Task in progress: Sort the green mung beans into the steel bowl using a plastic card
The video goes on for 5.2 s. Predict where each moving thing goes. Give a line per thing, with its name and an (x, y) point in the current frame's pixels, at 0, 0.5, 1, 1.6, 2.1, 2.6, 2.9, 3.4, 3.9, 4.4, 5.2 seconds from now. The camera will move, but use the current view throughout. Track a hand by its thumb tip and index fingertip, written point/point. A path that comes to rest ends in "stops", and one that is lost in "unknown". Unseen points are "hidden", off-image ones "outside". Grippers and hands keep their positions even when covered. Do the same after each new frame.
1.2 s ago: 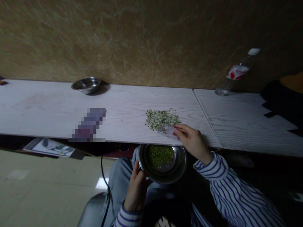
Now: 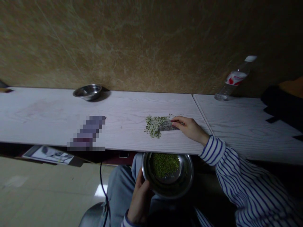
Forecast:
clear semicircular plastic card: (168, 125) (171, 118) (168, 124) (169, 128) (173, 130) (175, 135) (181, 134) (183, 137) (182, 141) (180, 138) (178, 140)
right hand: (173, 124)/(169, 122) (177, 117)/(174, 115) (174, 121)/(171, 120) (176, 126)/(172, 124) (180, 128)/(177, 126) (183, 132)/(179, 131) (187, 133)/(184, 130) (188, 134)/(187, 132) (189, 138)/(186, 136) (187, 136)/(185, 134) (184, 137)/(182, 136)

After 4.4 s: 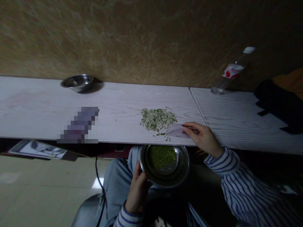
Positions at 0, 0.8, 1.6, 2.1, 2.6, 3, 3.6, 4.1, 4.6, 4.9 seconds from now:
clear semicircular plastic card: (176, 131) (174, 132) (173, 129) (170, 130) (172, 129) (169, 131) (167, 129) (168, 125) (161, 132) (173, 130)
right hand: (183, 128)/(181, 126) (180, 129)/(177, 128) (180, 127)/(177, 125) (177, 128)/(175, 125) (178, 126)/(176, 124) (175, 127)/(172, 126) (174, 126)/(171, 125) (172, 125)/(170, 123) (167, 128)/(163, 127) (179, 128)/(176, 126)

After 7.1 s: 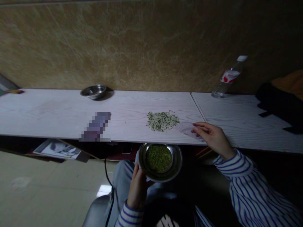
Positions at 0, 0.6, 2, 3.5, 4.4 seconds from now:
clear semicircular plastic card: (187, 129) (191, 117) (168, 110) (161, 116) (162, 121)
right hand: (191, 128)/(191, 126) (191, 116)/(194, 114) (172, 110)/(169, 106) (166, 116)/(163, 114) (167, 120)/(162, 117)

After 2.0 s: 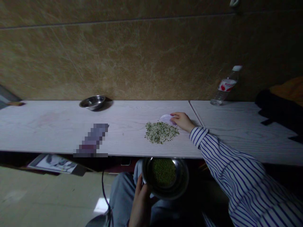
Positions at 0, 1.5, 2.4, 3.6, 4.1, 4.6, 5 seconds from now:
steel bowl of green mung beans: (165, 177) (164, 176) (165, 176) (162, 176) (156, 175) (156, 175) (153, 174)
clear semicircular plastic card: (167, 120) (160, 127) (161, 132) (155, 130) (133, 126) (133, 136) (133, 143)
pile of mung beans and rice: (160, 132) (159, 133) (158, 134) (155, 136) (151, 139) stops
left hand: (150, 178)/(147, 167) (149, 179)/(145, 168) (149, 180)/(147, 168) (146, 180)/(144, 169) (140, 182)/(138, 170) (140, 181)/(139, 170) (137, 181)/(136, 169)
right hand: (171, 120)/(169, 116) (165, 127)/(162, 124) (166, 132)/(162, 128) (160, 130)/(157, 126) (138, 126)/(135, 125) (138, 133)/(134, 133) (137, 138)/(133, 138)

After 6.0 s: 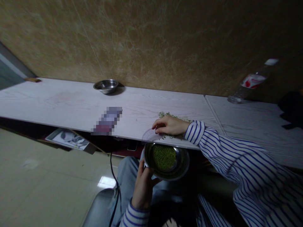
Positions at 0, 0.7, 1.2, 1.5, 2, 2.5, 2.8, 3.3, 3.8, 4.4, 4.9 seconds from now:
steel bowl of green mung beans: (166, 161) (169, 162) (171, 162) (170, 162) (171, 162) (171, 162) (173, 162) (176, 162) (172, 162) (175, 161) (175, 162)
clear semicircular plastic card: (151, 135) (155, 139) (174, 131) (175, 132) (174, 132) (174, 133) (174, 135) (177, 141) (173, 128) (176, 119) (178, 123)
left hand: (153, 164)/(150, 154) (155, 165)/(152, 155) (158, 165)/(153, 154) (158, 165)/(154, 155) (158, 165)/(153, 154) (158, 165)/(154, 154) (160, 164)/(157, 153) (162, 163)/(158, 153) (159, 163)/(154, 153) (161, 161)/(157, 152) (162, 163)/(157, 152)
right hand: (156, 132)/(151, 131) (160, 137)/(156, 136) (183, 130)/(177, 127) (183, 131)/(177, 127) (183, 131)/(177, 128) (183, 132)/(177, 129) (183, 134)/(177, 131) (185, 139)/(179, 135) (180, 128)/(175, 125) (184, 119)/(179, 117) (186, 123)/(181, 120)

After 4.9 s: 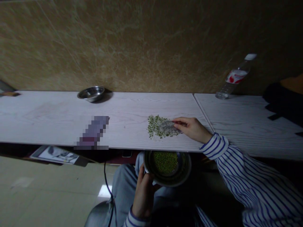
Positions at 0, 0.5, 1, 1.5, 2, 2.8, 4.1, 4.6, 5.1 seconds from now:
clear semicircular plastic card: (167, 126) (169, 131) (170, 135) (176, 137) (180, 139) (184, 143) (181, 141) (183, 144) (180, 142)
right hand: (174, 125)/(169, 122) (177, 130)/(171, 128) (178, 133)/(173, 130) (183, 135)/(178, 132) (188, 137)/(183, 134) (192, 142)/(188, 140) (189, 141)/(185, 138) (191, 143)/(186, 139) (188, 142)/(183, 138)

